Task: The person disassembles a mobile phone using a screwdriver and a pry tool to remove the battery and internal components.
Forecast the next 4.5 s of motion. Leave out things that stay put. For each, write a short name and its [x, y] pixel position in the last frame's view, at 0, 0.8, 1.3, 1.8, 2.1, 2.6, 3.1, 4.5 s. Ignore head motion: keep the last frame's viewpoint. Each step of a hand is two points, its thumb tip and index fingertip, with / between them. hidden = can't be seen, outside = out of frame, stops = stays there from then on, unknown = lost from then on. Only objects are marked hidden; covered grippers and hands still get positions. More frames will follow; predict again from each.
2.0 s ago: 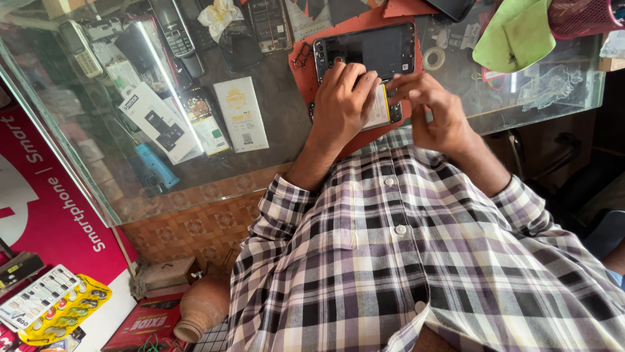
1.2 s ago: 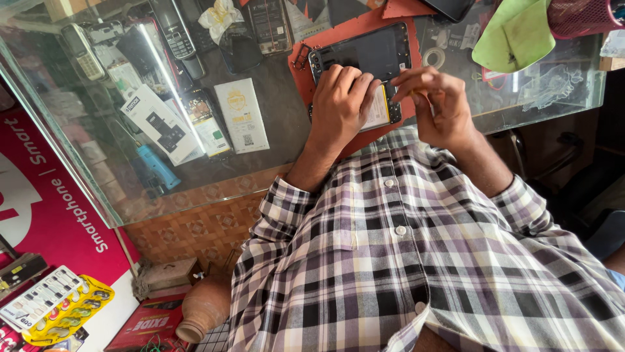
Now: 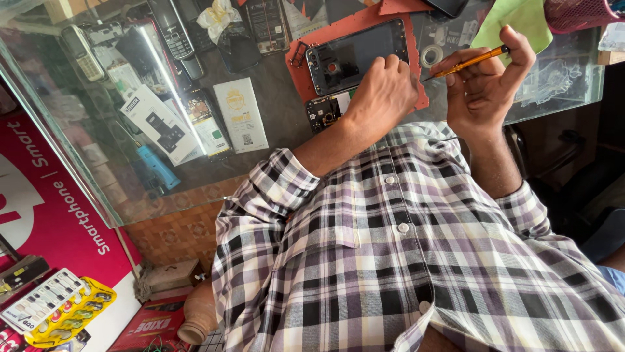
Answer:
orange precision screwdriver: [470, 62] [475, 60] [472, 59] [474, 60] [474, 58] [469, 57] [437, 81] [405, 102]
left hand: [393, 91]/[389, 87] [400, 77]/[397, 79] [400, 90]/[392, 88] [390, 50]/[394, 45] [328, 52]/[344, 33] [232, 175]/[220, 162] [189, 244]/[171, 235] [397, 126]/[379, 89]
right hand: [449, 70]/[502, 36] [457, 65]/[513, 36] [455, 63]/[511, 34] [456, 65]/[515, 34] [456, 65]/[516, 30] [449, 69]/[508, 29] [425, 88]/[471, 60] [402, 107]/[416, 101]

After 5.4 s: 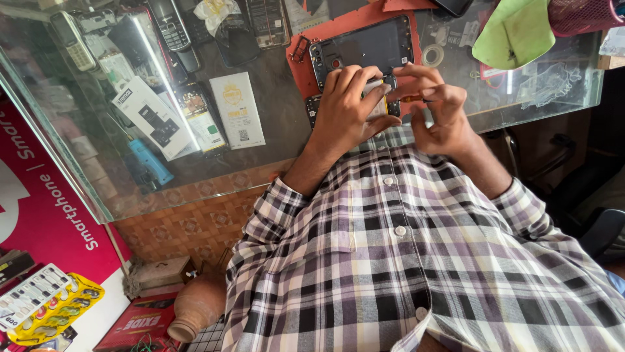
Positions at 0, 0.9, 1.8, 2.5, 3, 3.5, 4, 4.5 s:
orange precision screwdriver: [412, 98] [440, 77] [421, 79] [436, 70] [412, 84] [396, 111] [424, 75] [440, 51]
opened smartphone with white battery: [353, 107] [351, 106] [351, 106] [355, 119] [346, 96] [341, 81] [338, 89] [354, 119]
left hand: [402, 125]/[383, 87] [391, 103]/[388, 100] [359, 135]/[337, 95] [361, 142]/[340, 99] [348, 108]/[330, 101] [348, 98]/[343, 106] [333, 102]/[318, 95] [356, 116]/[353, 93]
right hand: [415, 100]/[431, 84] [430, 85]/[466, 58] [430, 86]/[420, 76] [438, 79]/[435, 68] [415, 103]/[401, 89] [388, 93]/[374, 91] [425, 93]/[414, 86] [434, 68]/[432, 59]

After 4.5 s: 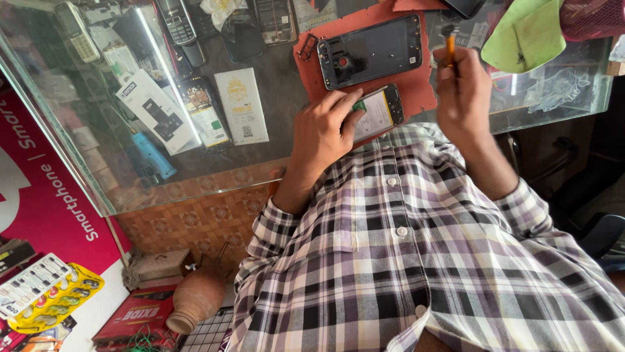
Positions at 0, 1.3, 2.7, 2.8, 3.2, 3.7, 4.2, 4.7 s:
orange precision screwdriver: [450, 51] [409, 99] [400, 96] [401, 91] [402, 100] [404, 91] [406, 88] [404, 94]
opened smartphone with white battery: [360, 117] [362, 106] stops
left hand: [363, 114]/[360, 91] [385, 132]/[365, 81] [388, 128]/[359, 80] [387, 127]/[358, 79] [387, 125]/[358, 80] [389, 125]/[359, 79] [390, 125]/[359, 80] [389, 120]/[368, 84]
right hand: [444, 67]/[442, 58] [406, 101]/[420, 91] [393, 98]/[401, 89] [394, 92]/[406, 81] [390, 100]/[405, 90] [392, 92]/[401, 78] [394, 93]/[415, 73] [404, 98]/[413, 86]

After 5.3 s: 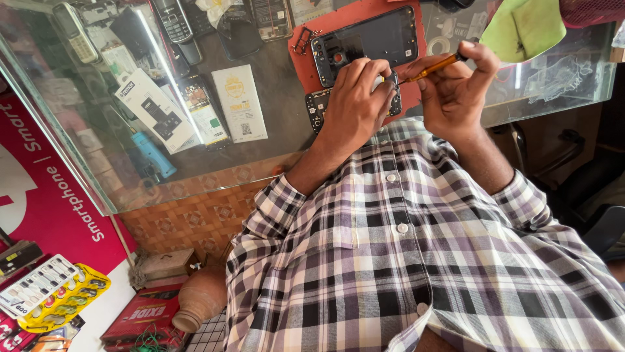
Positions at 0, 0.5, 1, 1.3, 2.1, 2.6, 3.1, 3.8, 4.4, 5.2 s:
orange precision screwdriver: [436, 67] [436, 79] [422, 87] [417, 91] [406, 96] [406, 100] [406, 104] [412, 95] [411, 87] [435, 74]
left hand: [391, 93]/[389, 83] [382, 87]/[380, 69] [374, 63]/[371, 57] [369, 83]/[367, 76] [396, 122]/[377, 80] [394, 121]/[384, 87] [393, 121]/[377, 81] [394, 121]/[378, 85] [396, 119]/[380, 85] [390, 105]/[387, 99]
right hand: [422, 78]/[461, 47] [423, 90]/[466, 58] [412, 97]/[445, 73] [407, 98]/[432, 76] [399, 96]/[411, 86] [402, 112]/[409, 104] [391, 107]/[406, 90] [398, 100]/[416, 83] [400, 92]/[421, 69] [423, 86]/[458, 56]

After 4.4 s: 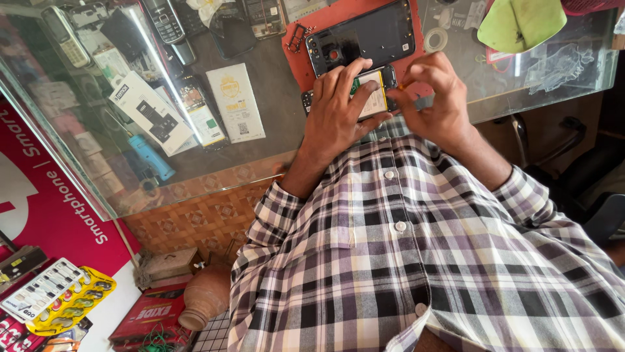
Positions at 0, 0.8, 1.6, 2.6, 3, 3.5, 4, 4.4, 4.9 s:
orange precision screwdriver: [403, 85] [428, 71] [442, 64] [421, 85] [416, 89] [409, 96] [401, 100] [402, 94] [404, 91]
left hand: [390, 117]/[373, 83] [384, 103]/[381, 97] [369, 77]/[366, 73] [350, 45]/[355, 38] [379, 92]/[370, 72] [392, 119]/[372, 73] stops
right hand: [393, 90]/[412, 67] [416, 83]/[451, 51] [429, 74]/[474, 44] [411, 95]/[444, 78] [407, 99]/[438, 87] [402, 99]/[425, 94] [403, 97]/[410, 97] [397, 96]/[412, 87] [410, 92]/[416, 78]

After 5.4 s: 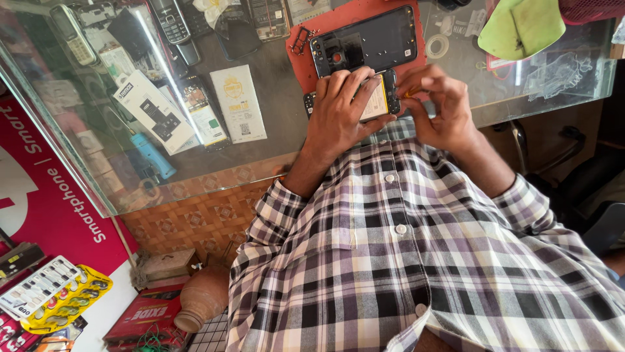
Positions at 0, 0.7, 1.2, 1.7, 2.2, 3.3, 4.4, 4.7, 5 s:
orange precision screwdriver: [411, 92] [439, 77] [446, 74] [427, 93] [415, 100] [415, 99] [416, 89] [429, 90] [419, 96]
left hand: [395, 120]/[375, 79] [399, 120]/[380, 73] [400, 110]/[382, 63] [399, 114]/[371, 68] stops
right hand: [404, 97]/[420, 77] [428, 87]/[462, 60] [433, 82]/[482, 55] [416, 100]/[453, 82] [412, 103]/[429, 93] [408, 101]/[418, 90] [409, 92]/[429, 78] [422, 98]/[453, 77] [412, 104]/[440, 82]

